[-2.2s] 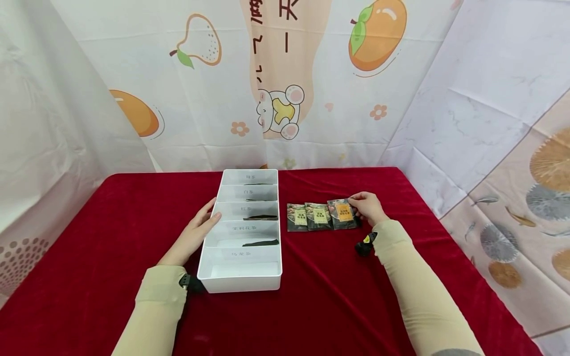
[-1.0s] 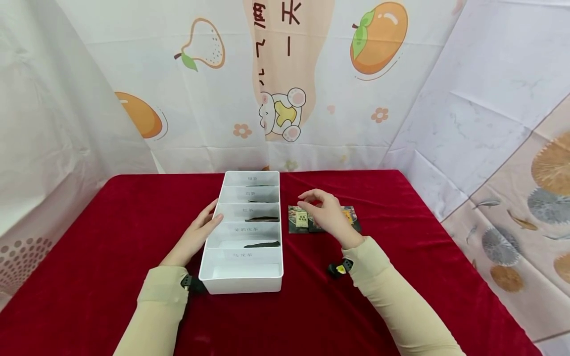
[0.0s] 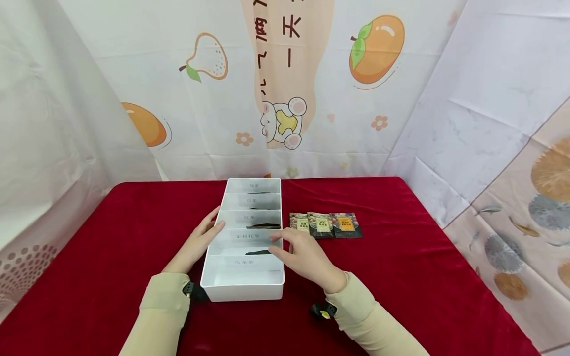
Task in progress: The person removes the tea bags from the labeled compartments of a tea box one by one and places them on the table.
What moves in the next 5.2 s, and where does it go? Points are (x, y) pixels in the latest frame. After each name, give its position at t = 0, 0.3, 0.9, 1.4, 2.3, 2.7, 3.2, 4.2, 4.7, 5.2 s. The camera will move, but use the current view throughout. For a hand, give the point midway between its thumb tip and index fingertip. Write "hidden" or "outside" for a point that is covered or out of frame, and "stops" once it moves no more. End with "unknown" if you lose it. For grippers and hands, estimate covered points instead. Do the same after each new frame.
dark tea bag with orange label: (259, 252) (259, 252) (261, 252) (259, 253) (266, 238) (274, 229) (287, 226) (284, 229) (280, 231) (289, 217)
right hand: (266, 248) (266, 255) (270, 259) (268, 257) (279, 235) (292, 224) (299, 218) (292, 233) (290, 242) (299, 227)

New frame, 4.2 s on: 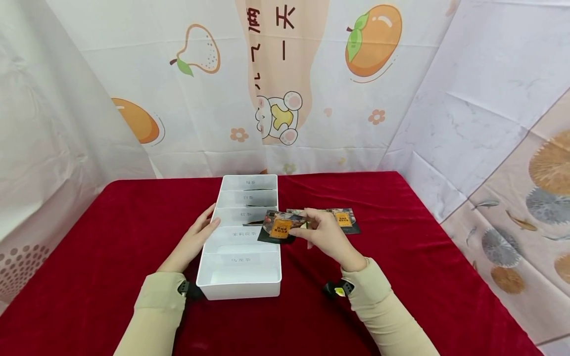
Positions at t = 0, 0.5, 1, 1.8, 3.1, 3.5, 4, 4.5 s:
dark tea bag with orange label: (280, 227) (276, 229) (285, 215) (314, 187) (311, 188) (317, 187) (330, 185) (350, 185)
right hand: (288, 231) (286, 240) (296, 225) (320, 198) (324, 196) (332, 194) (346, 190) (365, 189)

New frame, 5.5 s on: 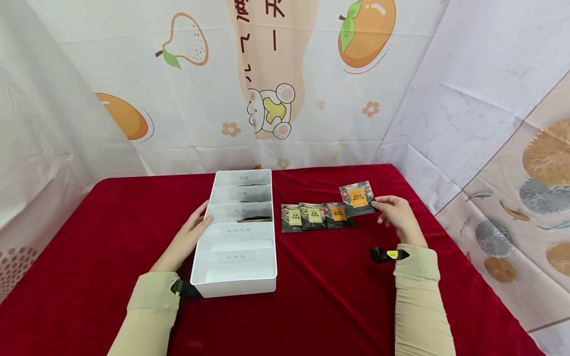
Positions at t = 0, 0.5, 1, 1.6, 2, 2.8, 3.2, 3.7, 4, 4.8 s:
dark tea bag with orange label: (357, 198) (355, 211) stops
right hand: (373, 202) (369, 215) (371, 218) (373, 204) (364, 192) (324, 195) (306, 200) (278, 207) (265, 212) (257, 227)

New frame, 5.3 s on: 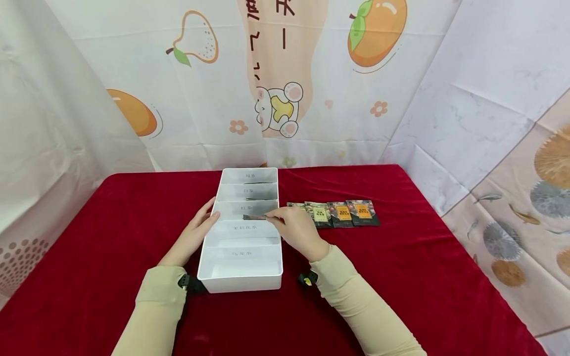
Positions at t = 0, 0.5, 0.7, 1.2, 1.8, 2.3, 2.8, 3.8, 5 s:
dark tea bag with red label: (257, 217) (259, 212) (264, 208) (269, 204) (282, 201) (292, 208) (307, 209) (305, 233) (302, 241)
right hand: (262, 220) (270, 212) (277, 205) (283, 200) (296, 194) (303, 193) (316, 188) (306, 217) (303, 226)

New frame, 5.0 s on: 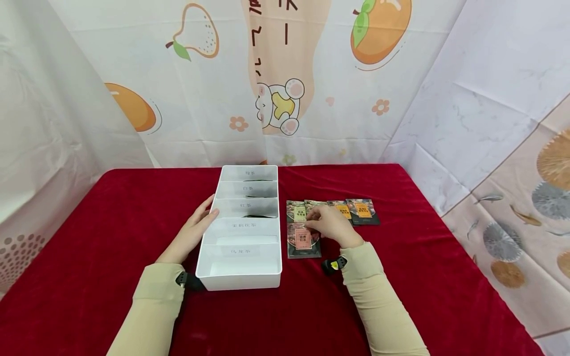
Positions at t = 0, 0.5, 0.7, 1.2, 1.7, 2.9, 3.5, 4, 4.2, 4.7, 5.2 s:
dark tea bag with red label: (260, 216) (260, 216) (260, 216) (260, 216) (260, 216) (259, 216) (258, 216) (260, 209) (261, 210) (275, 198) (286, 199)
right hand: (303, 225) (298, 215) (293, 210) (280, 210) (273, 214) (265, 223) (270, 220) (272, 214) (275, 211) (292, 195) (298, 190)

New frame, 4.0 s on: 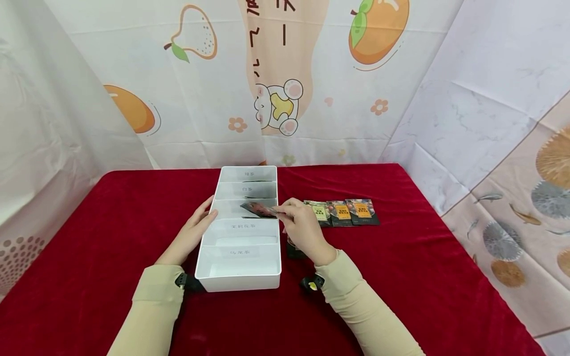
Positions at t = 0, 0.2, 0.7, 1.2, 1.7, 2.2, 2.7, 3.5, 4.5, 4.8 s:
dark tea bag with red label: (258, 210) (260, 211) (274, 199) (284, 200) (297, 202) (313, 204) (330, 207) (328, 236) (326, 242) (327, 242)
right hand: (271, 214) (273, 212) (290, 195) (297, 190) (308, 189) (323, 190) (340, 191) (332, 220) (332, 229) (333, 229)

